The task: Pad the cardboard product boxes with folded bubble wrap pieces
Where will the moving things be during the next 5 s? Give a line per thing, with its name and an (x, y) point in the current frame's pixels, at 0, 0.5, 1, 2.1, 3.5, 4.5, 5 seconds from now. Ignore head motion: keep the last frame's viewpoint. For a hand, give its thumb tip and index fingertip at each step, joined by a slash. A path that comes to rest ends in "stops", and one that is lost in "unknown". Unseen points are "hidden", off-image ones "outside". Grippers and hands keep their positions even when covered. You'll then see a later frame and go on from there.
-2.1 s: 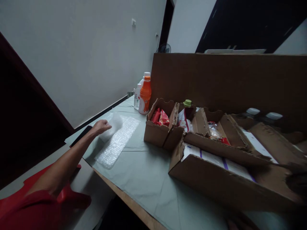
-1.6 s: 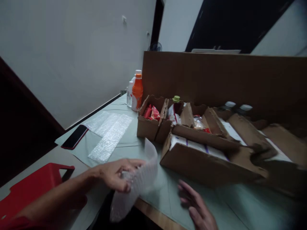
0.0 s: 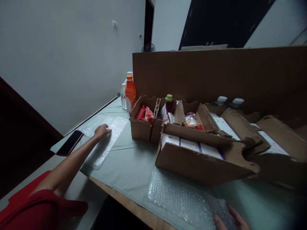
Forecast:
large bubble wrap sheet: hidden hidden (187, 201) (190, 207) (191, 216) (198, 147) (201, 148)
long bubble wrap strip: (107, 141) (109, 137) (111, 123) (117, 126) stops
left hand: (111, 130)/(109, 128) (113, 124)/(111, 124) (112, 127)/(112, 122) (164, 192)/(167, 179) (154, 190)/(160, 175) (166, 137)/(165, 143) (169, 136)/(171, 136)

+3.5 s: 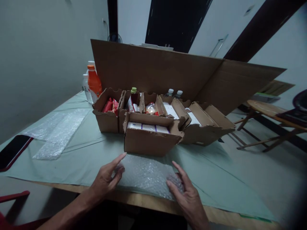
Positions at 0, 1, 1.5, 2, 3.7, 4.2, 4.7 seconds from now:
large bubble wrap sheet: (146, 175) (152, 128) (152, 128) (150, 130) (91, 99) stops
cardboard box of white and purple cartons: (150, 137) (150, 137) (150, 137) (150, 137) (104, 150) (83, 152) (62, 115)
left hand: (121, 167)/(125, 154) (130, 122)/(129, 128) (131, 121)/(133, 121) (138, 121)/(139, 123) (86, 173)/(68, 157) (70, 173)/(57, 159) (62, 128)/(11, 120)
right hand: (170, 178)/(171, 163) (175, 132)/(168, 128) (177, 123)/(173, 119) (170, 126)/(168, 130) (127, 144)/(131, 130) (109, 150)/(117, 130) (117, 151)/(118, 140)

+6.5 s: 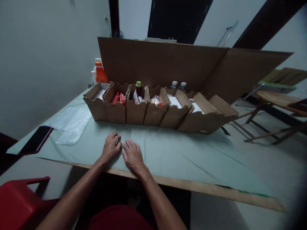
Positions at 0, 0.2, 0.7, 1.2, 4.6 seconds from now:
left hand: (119, 142)/(120, 137) (119, 142)/(120, 138) (117, 141)/(120, 139) (117, 141)/(120, 139) (160, 141)/(164, 134)
right hand: (122, 152)/(121, 145) (121, 160)/(121, 151) (120, 167)/(122, 156) (120, 167)/(122, 157) (253, 102)/(250, 103)

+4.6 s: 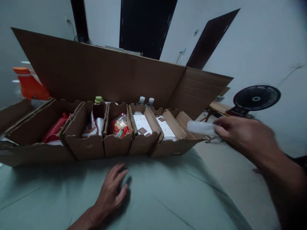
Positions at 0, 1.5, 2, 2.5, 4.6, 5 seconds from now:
folded bubble wrap piece: (201, 128) (107, 182) (112, 195) (102, 186) (108, 185) (104, 198)
folded bubble wrap piece: hidden hidden hidden hidden (122, 189) (121, 209)
folded bubble wrap piece: hidden hidden hidden hidden (138, 99) (113, 174)
left hand: (124, 183)/(128, 172) (110, 183)/(115, 172) (108, 181)/(112, 168) (106, 176)/(106, 161) (108, 180)/(106, 162) (89, 166)/(92, 154)
right hand: (216, 127)/(212, 127) (165, 141)/(164, 144) (157, 142)/(160, 141) unknown

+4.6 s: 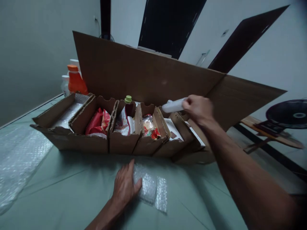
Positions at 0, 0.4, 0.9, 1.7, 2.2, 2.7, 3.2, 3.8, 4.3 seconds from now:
folded bubble wrap piece: (146, 187) (145, 199) hidden hidden hidden hidden hidden hidden hidden
folded bubble wrap piece: (161, 194) (163, 214) (157, 198) (154, 203) (154, 198) (154, 193) hidden hidden hidden
folded bubble wrap piece: (174, 106) (151, 178) (128, 183) (125, 182) (123, 182) (125, 180) (121, 185) (126, 179) (122, 180)
folded bubble wrap piece: hidden hidden hidden (176, 157) (144, 182) (146, 178) hidden hidden hidden
folded bubble wrap piece: hidden hidden hidden hidden hidden hidden (154, 179) (154, 179) (153, 185)
folded bubble wrap piece: hidden hidden hidden hidden hidden hidden hidden (92, 133) (94, 124)
left hand: (137, 180)/(133, 162) (124, 164)/(123, 153) (144, 188)/(148, 183) (142, 187)/(141, 164) (145, 186)/(150, 180) (146, 184)/(150, 178) (149, 194)/(153, 178) (162, 210)/(152, 185) (151, 188)/(152, 180)
right hand: (184, 105)/(183, 107) (171, 187)/(168, 192) (166, 142)/(162, 141) (192, 166)/(186, 157) (159, 144)/(152, 141) (128, 118)/(131, 117) (160, 193)/(157, 194) (99, 130)/(99, 132) (110, 124)/(111, 127)

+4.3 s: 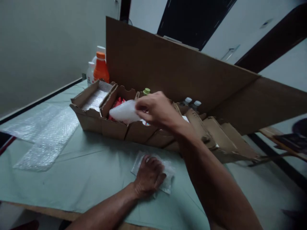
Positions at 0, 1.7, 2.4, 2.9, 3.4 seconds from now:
large bubble wrap sheet: (96, 100) (93, 94) (166, 170) (162, 171) (157, 168)
folded bubble wrap piece: (125, 112) (162, 170) (156, 189) (146, 188) (147, 189)
left hand: (165, 175)/(166, 170) (160, 169)/(155, 155) (154, 167)/(154, 161) (160, 168)/(151, 152) (163, 174)/(151, 164)
right hand: (139, 114)/(138, 117) (98, 90)/(97, 93) (199, 214)/(192, 212) (179, 214)/(168, 207) (164, 197)/(165, 182)

